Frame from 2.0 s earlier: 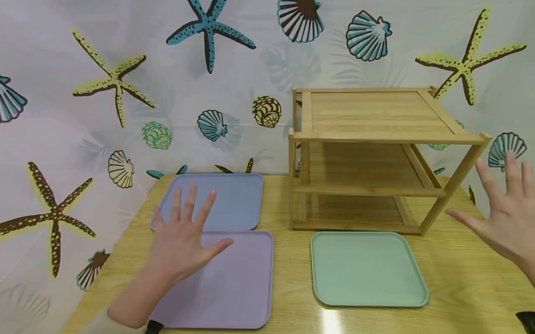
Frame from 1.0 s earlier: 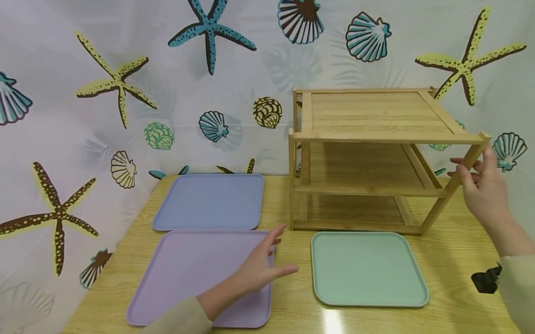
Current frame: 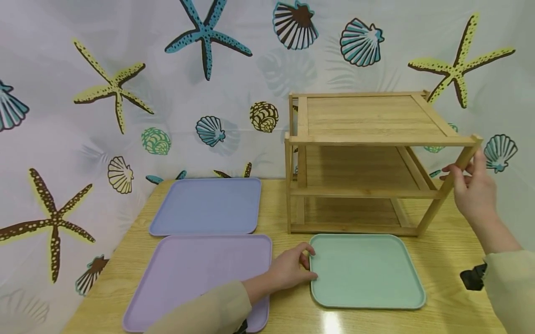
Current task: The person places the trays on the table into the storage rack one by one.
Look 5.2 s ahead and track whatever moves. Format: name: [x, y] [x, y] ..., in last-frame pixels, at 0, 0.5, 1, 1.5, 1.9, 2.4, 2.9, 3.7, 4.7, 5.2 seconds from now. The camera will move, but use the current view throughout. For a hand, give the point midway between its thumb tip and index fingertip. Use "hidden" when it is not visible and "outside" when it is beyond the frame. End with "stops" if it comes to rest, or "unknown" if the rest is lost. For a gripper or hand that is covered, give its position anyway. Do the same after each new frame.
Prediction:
mint green tray: [365, 270] [360, 274] [347, 275] [326, 263] [305, 258] [293, 240] [304, 206] [320, 136] [330, 130] [332, 130]
left hand: [297, 255] [292, 248] [283, 244] [262, 243] [240, 242] [223, 224] [223, 194] [236, 139] [254, 130] [263, 142]

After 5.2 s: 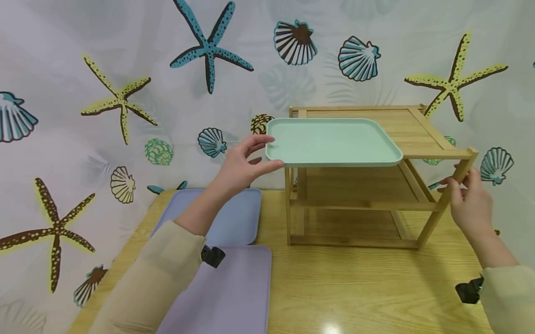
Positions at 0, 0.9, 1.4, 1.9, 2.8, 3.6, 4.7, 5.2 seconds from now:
mint green tray: [331, 141] [349, 129] [365, 126] stops
left hand: [264, 152] [284, 142] [301, 139] [284, 137] [167, 241] [148, 273] [139, 280] [138, 273]

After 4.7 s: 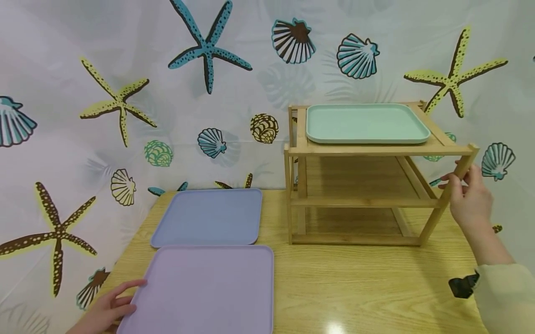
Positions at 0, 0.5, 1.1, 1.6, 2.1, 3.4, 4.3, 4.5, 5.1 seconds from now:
lilac purple tray: [205, 294] [204, 294] [227, 286] [268, 285] [309, 270] [373, 239] [367, 204] [365, 202] [364, 188]
left hand: [142, 281] [140, 275] [157, 275] [186, 271] [223, 259] [280, 229] [286, 206] [292, 217] [296, 213]

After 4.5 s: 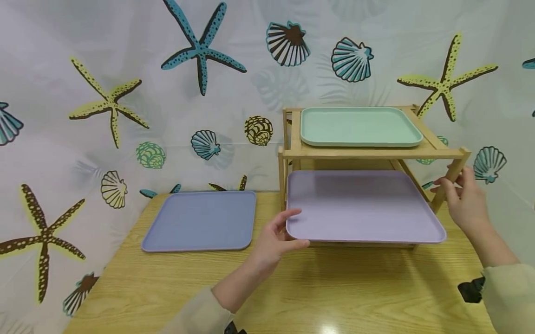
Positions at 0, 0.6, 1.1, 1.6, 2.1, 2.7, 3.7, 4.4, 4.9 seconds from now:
lilac purple tray: [359, 205] [358, 191] [355, 179] stops
blue tray: [204, 220] [204, 220] [204, 220] [204, 220] [204, 220] [204, 220] [210, 241] [215, 270] [215, 270]
left hand: [287, 220] [290, 216] [292, 200] [292, 197] [291, 208] [227, 228] [228, 264] [230, 296] [164, 254]

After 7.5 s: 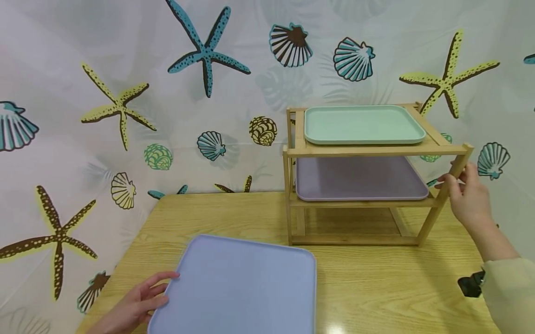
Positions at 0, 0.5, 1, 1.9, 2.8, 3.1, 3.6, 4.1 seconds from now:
blue tray: [240, 294] [309, 296] [361, 277] [366, 256] [364, 248] [362, 246] [360, 234] [357, 221]
left hand: [170, 272] [227, 278] [275, 268] [292, 249] [297, 269] [297, 267] [297, 254] [297, 243]

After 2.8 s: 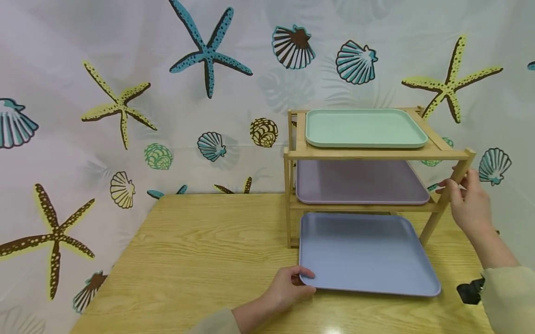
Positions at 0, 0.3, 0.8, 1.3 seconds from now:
blue tray: [364, 251] [362, 250] [361, 237] [357, 224]
left hand: [296, 272] [296, 270] [296, 257] [296, 245]

